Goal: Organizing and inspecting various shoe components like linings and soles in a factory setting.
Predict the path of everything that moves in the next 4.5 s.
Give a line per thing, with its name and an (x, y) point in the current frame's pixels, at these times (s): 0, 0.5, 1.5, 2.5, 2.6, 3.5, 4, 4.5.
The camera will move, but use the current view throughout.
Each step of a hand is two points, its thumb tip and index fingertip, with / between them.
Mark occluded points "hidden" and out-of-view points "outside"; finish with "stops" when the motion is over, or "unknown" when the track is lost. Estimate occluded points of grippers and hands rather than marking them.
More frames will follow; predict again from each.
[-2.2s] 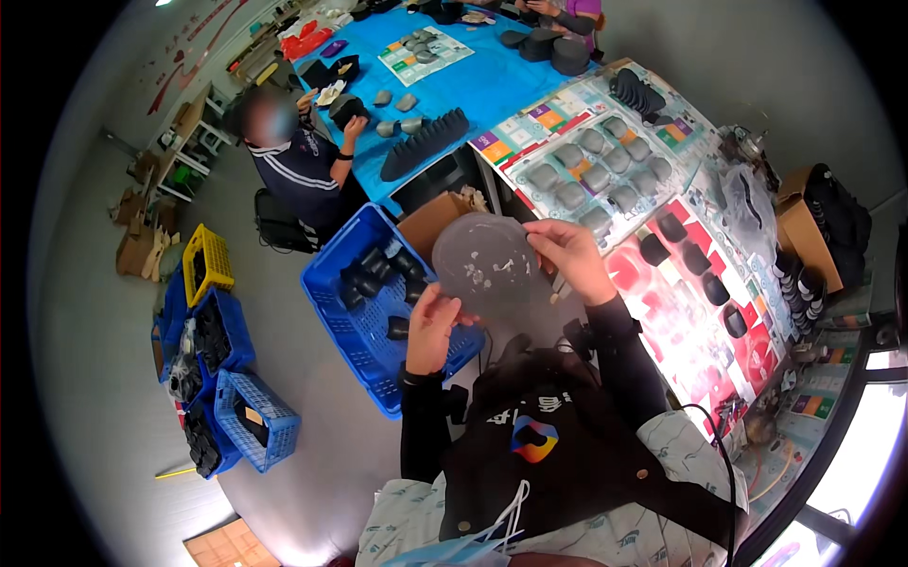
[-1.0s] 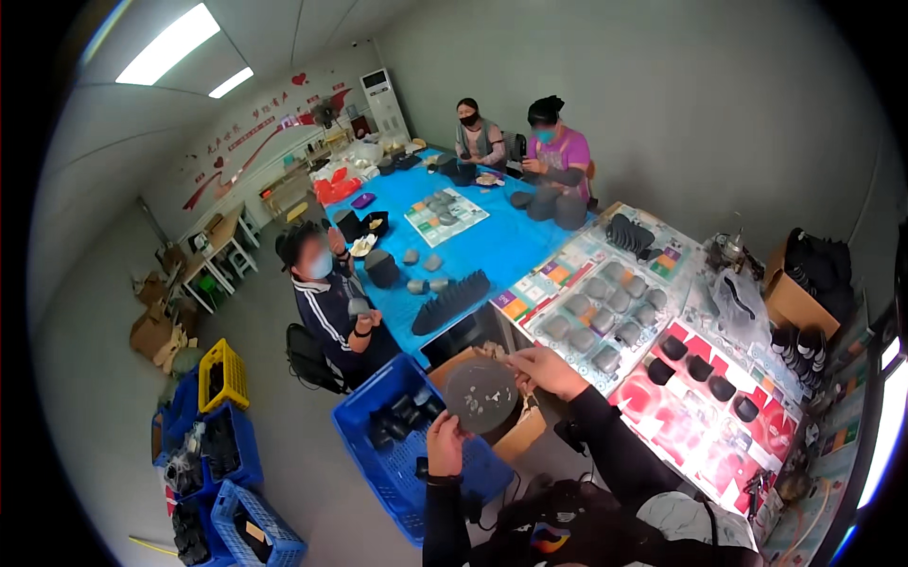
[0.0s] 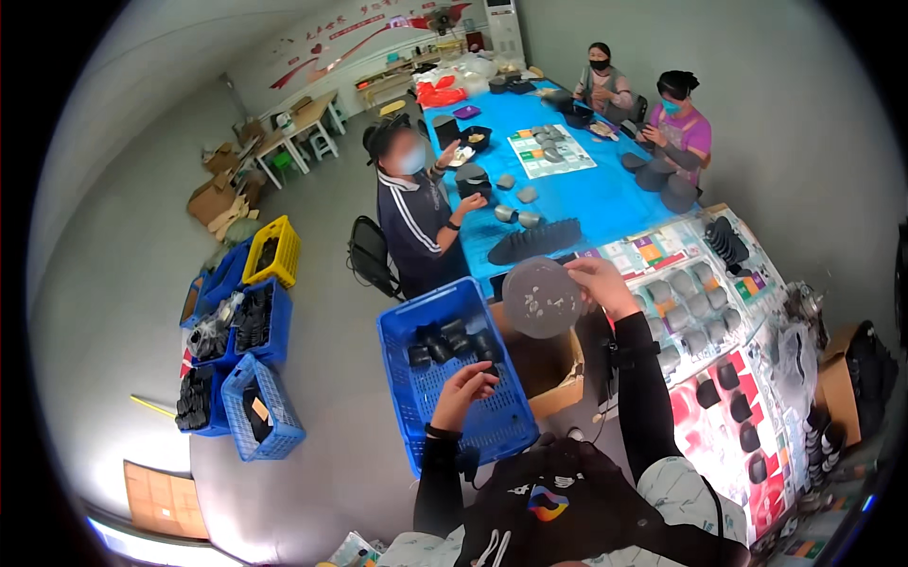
gray round fabric lining with white marks: (542, 298) (555, 252) (566, 216) (592, 143) (594, 141) (611, 142) hidden hidden
left hand: (480, 372)/(488, 363) (464, 394)/(470, 385) (439, 427)/(446, 421) (439, 432)/(440, 429) (439, 432)/(442, 429) (440, 453)/(442, 453) (452, 430)/(453, 429) (459, 421)/(461, 417)
right hand: (571, 269)/(566, 268) (589, 241)/(585, 237) (585, 230)/(588, 226) (595, 152)/(601, 151) (598, 150)/(604, 149) (614, 148)/(624, 147) (581, 187)/(585, 186) (556, 325)/(555, 324)

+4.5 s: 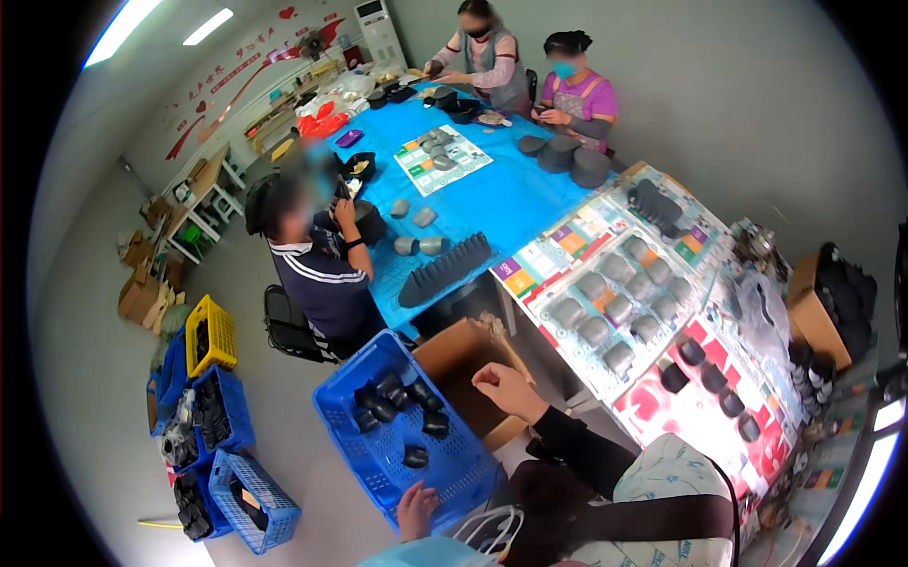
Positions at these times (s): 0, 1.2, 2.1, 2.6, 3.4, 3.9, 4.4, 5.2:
left hand: (417, 490)/(419, 483) (499, 497)/(505, 484) (468, 503)/(474, 493) (469, 504)/(475, 494) unknown
right hand: (477, 381)/(477, 378) (568, 502)/(567, 487) (557, 508)/(559, 495) stops

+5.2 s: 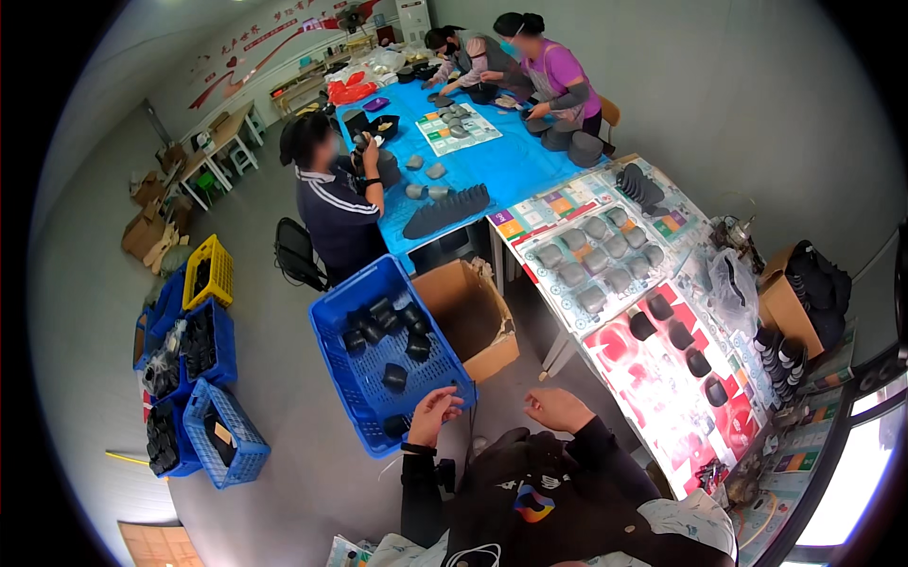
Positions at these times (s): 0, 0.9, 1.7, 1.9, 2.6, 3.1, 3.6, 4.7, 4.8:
black curved shoe toe cap: (394, 377) (394, 377) (390, 352) (382, 352) (464, 322) (536, 318) (565, 311) (524, 336) (526, 340)
black curved shoe toe cap: (396, 425) (377, 420) hidden hidden (491, 367) (527, 362) (520, 354) (511, 355) (511, 359)
right hand: (527, 407)/(531, 397) (532, 423)/(532, 416) (524, 416)/(531, 410) (511, 412)/(518, 406) (524, 363)/(517, 372) (555, 355)/(556, 351) (546, 352)/(549, 355) stops

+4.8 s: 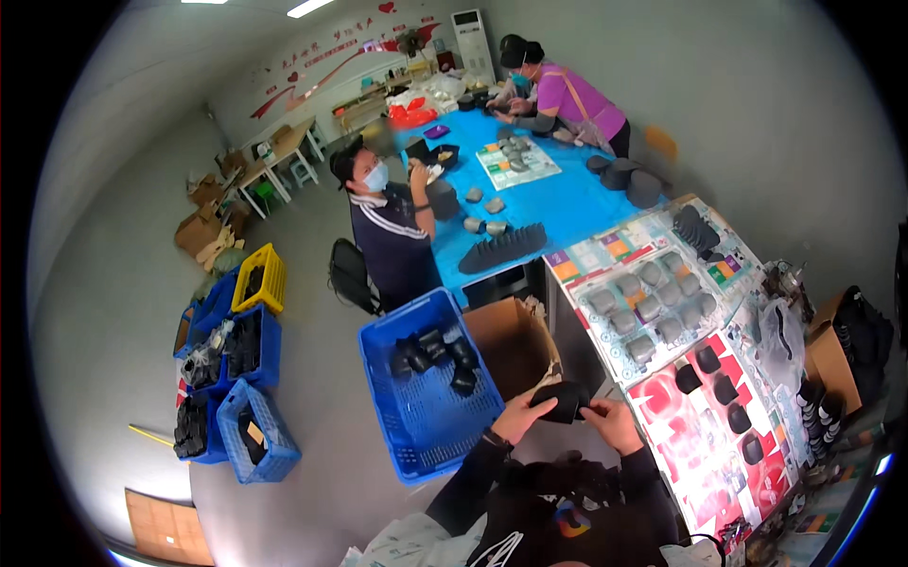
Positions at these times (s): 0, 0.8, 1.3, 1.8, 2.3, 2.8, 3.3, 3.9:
black curved shoe toe cap: (563, 400) (687, 401) (711, 404) (705, 399) stops
black curved shoe toe cap: (550, 407) (534, 395) (561, 401) (599, 406) (600, 401) (600, 394) (683, 431) (702, 456)
left hand: (555, 397)/(560, 393) (523, 391)/(522, 387) (547, 396)/(547, 396) (573, 424)/(582, 405) (598, 377)/(598, 366) (568, 397)/(571, 371) (634, 413)/(646, 396) (666, 432)/(682, 420)
right hand: (585, 406)/(591, 405) (686, 406)/(684, 409) (706, 411)/(703, 416) (724, 420)/(728, 431) (590, 411)/(607, 354) (619, 378)/(642, 357) (686, 424)/(684, 430) (708, 453)/(704, 458)

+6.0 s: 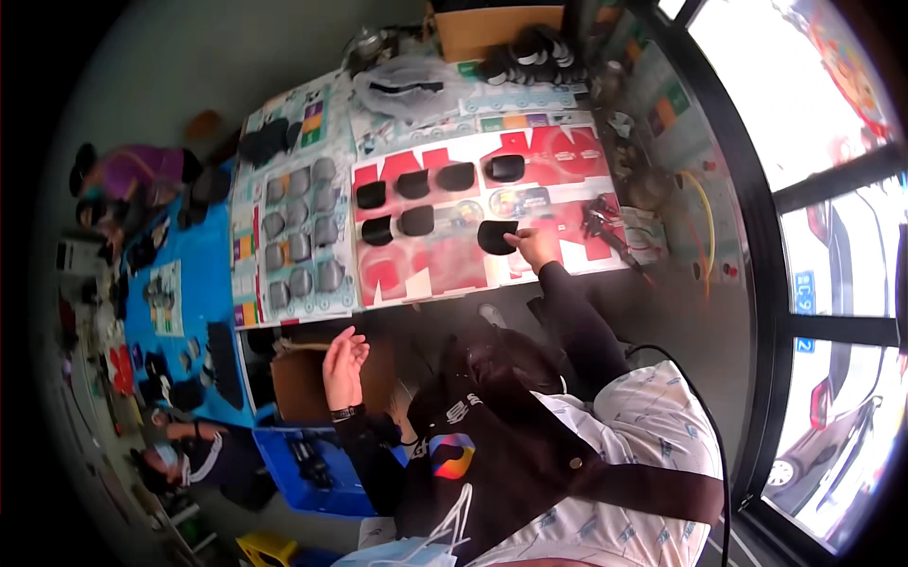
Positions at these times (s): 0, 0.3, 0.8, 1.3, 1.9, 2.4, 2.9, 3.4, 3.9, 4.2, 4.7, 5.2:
black curved shoe toe cap: (498, 237) (457, 222) stops
black curved shoe toe cap: hidden hidden (318, 453) (345, 435) (322, 443) (342, 435) (367, 464) (398, 427) (385, 432) (382, 444) (383, 445) (366, 431)
black curved shoe toe cap: hidden hidden (309, 443) (309, 443) (296, 451) (307, 447) (322, 470) (345, 433) (347, 435) (349, 465) (343, 463) (324, 442)
left hand: (344, 339)/(351, 327) (326, 387)/(330, 375) (339, 457)/(342, 451) (348, 443)/(353, 443) (318, 436)/(319, 441) (327, 433)/(331, 433) (359, 462)/(354, 456) (395, 428)/(390, 410) (377, 430)/(377, 407) (374, 443)/(372, 423) (369, 443)/(365, 424) (357, 425)/(354, 405)
right hand: (505, 232)/(512, 237) (465, 218)/(473, 224) (488, 206)/(499, 203) (441, 259)/(443, 257) (423, 305)/(424, 303) (428, 313)/(431, 312) (384, 355)/(378, 349) (385, 399)/(361, 397) (375, 391)/(387, 369) (374, 411)/(383, 392) (366, 406)/(377, 392) (288, 442)/(232, 395)

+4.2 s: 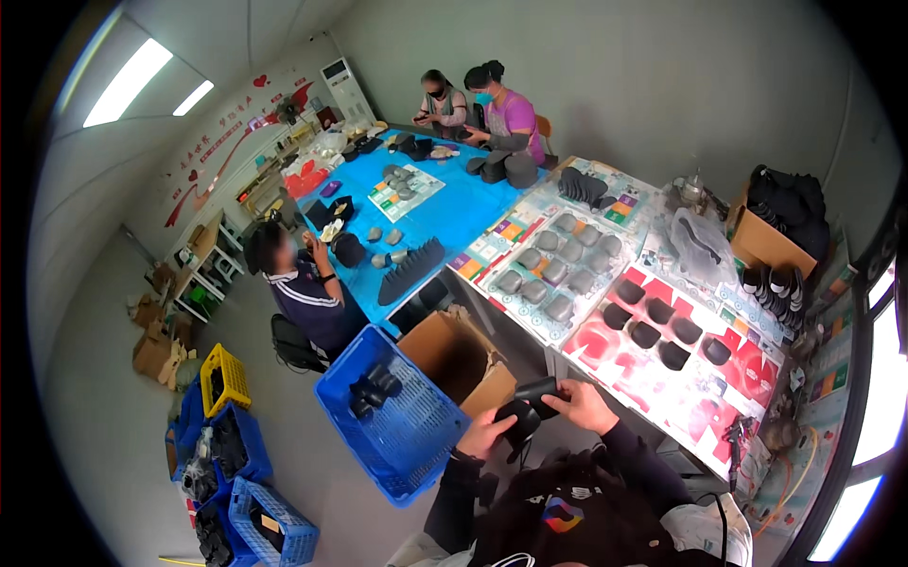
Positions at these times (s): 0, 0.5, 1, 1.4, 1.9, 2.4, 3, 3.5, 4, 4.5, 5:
black curved shoe toe cap: (518, 421) (512, 423) (522, 403) (553, 403) (560, 381) (557, 380) (549, 388) (539, 389) (555, 385) (555, 393) hidden
black curved shoe toe cap: (538, 395) (534, 391) (557, 364) (595, 359) (670, 367) (651, 361) (641, 371) (630, 371) (622, 365) (581, 355) hidden
left hand: (517, 414)/(527, 404) (509, 412)/(517, 401) (525, 393)/(533, 381) (553, 392)/(557, 381) (560, 375)/(567, 369) (557, 374)/(564, 368) (546, 379)/(553, 376) (537, 381)/(543, 376) (552, 377)/(560, 370) (550, 390)/(555, 380) (513, 386)/(515, 370)
right hand: (547, 396)/(560, 394) (544, 389)/(555, 391) (590, 330)/(597, 276) (585, 370)/(589, 369) (671, 373)/(668, 379) (653, 366)/(650, 370) (646, 373)/(644, 378) (638, 372)/(636, 376) (629, 368)/(629, 370) (593, 351)/(601, 342) (567, 317)/(579, 309)

